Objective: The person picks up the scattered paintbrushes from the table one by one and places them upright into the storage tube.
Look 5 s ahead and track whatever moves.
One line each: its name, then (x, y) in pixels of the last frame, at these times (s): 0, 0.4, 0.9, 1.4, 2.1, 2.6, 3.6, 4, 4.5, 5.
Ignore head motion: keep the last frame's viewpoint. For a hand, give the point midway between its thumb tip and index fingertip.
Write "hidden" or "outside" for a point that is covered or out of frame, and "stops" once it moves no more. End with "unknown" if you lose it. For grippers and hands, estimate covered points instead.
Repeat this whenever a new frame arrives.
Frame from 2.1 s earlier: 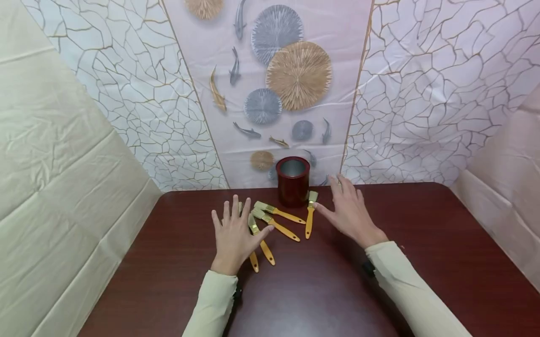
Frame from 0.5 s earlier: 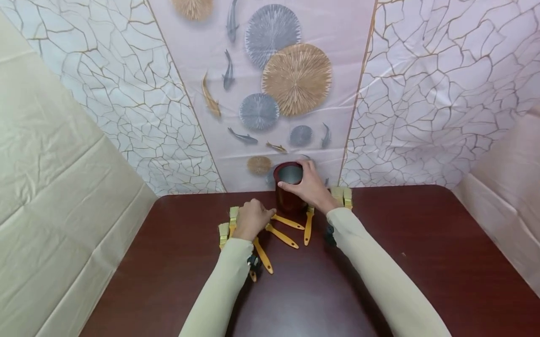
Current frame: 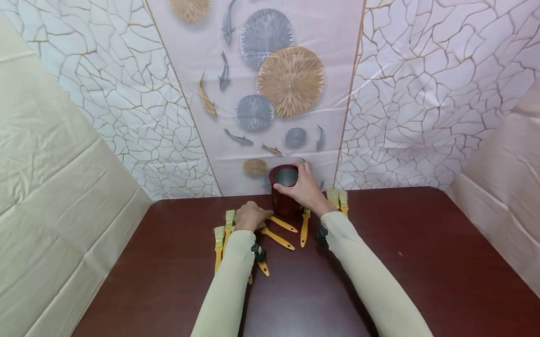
yellow-handled paintbrush: (274, 220) (271, 222) (270, 221) (265, 214) (262, 179) (266, 157) (280, 179) (284, 180) stops
left hand: (274, 217) (274, 218) (273, 212) (269, 205) (268, 164) (272, 141) (281, 169) (284, 164) (250, 180) (223, 226)

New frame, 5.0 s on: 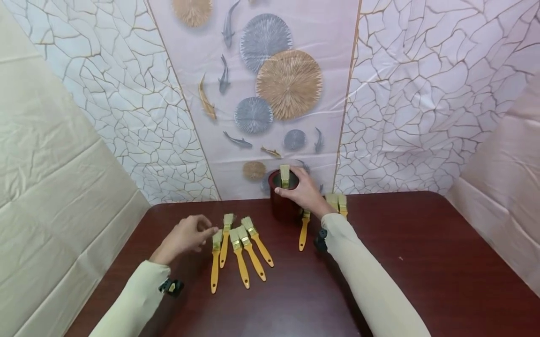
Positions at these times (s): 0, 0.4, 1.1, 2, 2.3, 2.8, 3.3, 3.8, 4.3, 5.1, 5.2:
yellow-handled paintbrush: (216, 260) (215, 261) (212, 261) (221, 229) (230, 203) (246, 171) (256, 156) (271, 164) (278, 183) stops
left hand: (221, 228) (219, 245) (216, 254) (230, 218) (239, 192) (256, 162) (265, 148) (275, 155) (280, 175) (277, 168) (274, 166)

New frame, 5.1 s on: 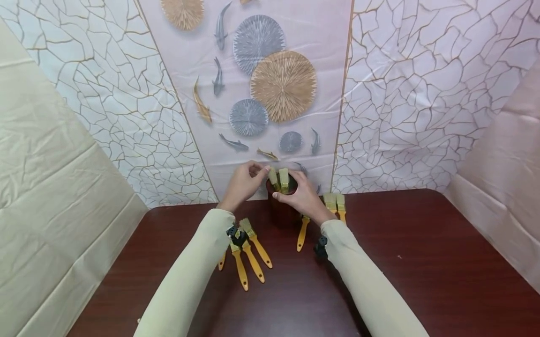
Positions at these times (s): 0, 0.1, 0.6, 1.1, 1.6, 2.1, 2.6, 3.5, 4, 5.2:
yellow-handled paintbrush: (222, 260) (222, 260) (222, 260) (222, 260) (222, 246) (219, 245) (220, 248) (218, 225) (232, 199) (271, 171)
left hand: (274, 169) (270, 168) (243, 183) (225, 211) (228, 231) (225, 234) (226, 237) (230, 208) (243, 184) (274, 158)

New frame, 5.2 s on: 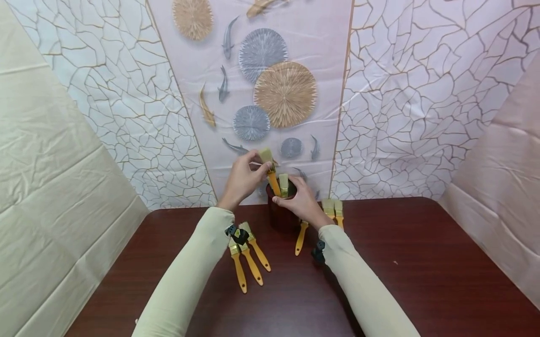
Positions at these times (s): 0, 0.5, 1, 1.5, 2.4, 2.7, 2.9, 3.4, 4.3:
yellow-handled paintbrush: (272, 174) (274, 186) (275, 187) (275, 187) hidden hidden hidden hidden hidden
yellow-handled paintbrush: (238, 263) (238, 263) (238, 263) (238, 263) (238, 263) (238, 262) (237, 262) (231, 265) (243, 228)
left hand: (275, 162) (278, 175) (278, 182) (259, 186) (236, 243) (241, 250) (240, 248) (240, 250) (246, 209)

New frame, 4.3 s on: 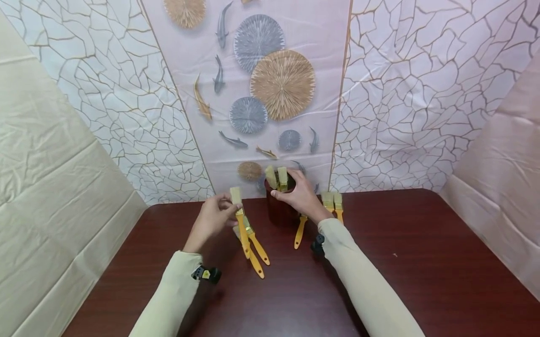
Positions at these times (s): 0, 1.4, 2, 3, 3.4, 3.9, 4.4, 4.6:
yellow-handled paintbrush: (241, 223) (275, 160) (282, 181) stops
left hand: (244, 204) (275, 141) (289, 167) (264, 173) (244, 199) (242, 230) (250, 241) (251, 244)

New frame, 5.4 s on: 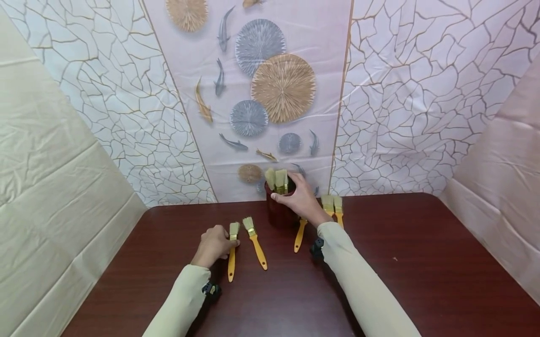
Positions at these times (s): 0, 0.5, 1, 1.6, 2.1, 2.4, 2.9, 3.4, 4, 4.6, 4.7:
yellow-handled paintbrush: (233, 252) (232, 245) (240, 210) (263, 170) (280, 162) (288, 170) (290, 185) stops
left hand: (241, 245) (241, 236) (249, 198) (270, 157) (288, 149) (294, 153) (296, 175) (288, 165) (254, 180) (250, 221) (251, 226)

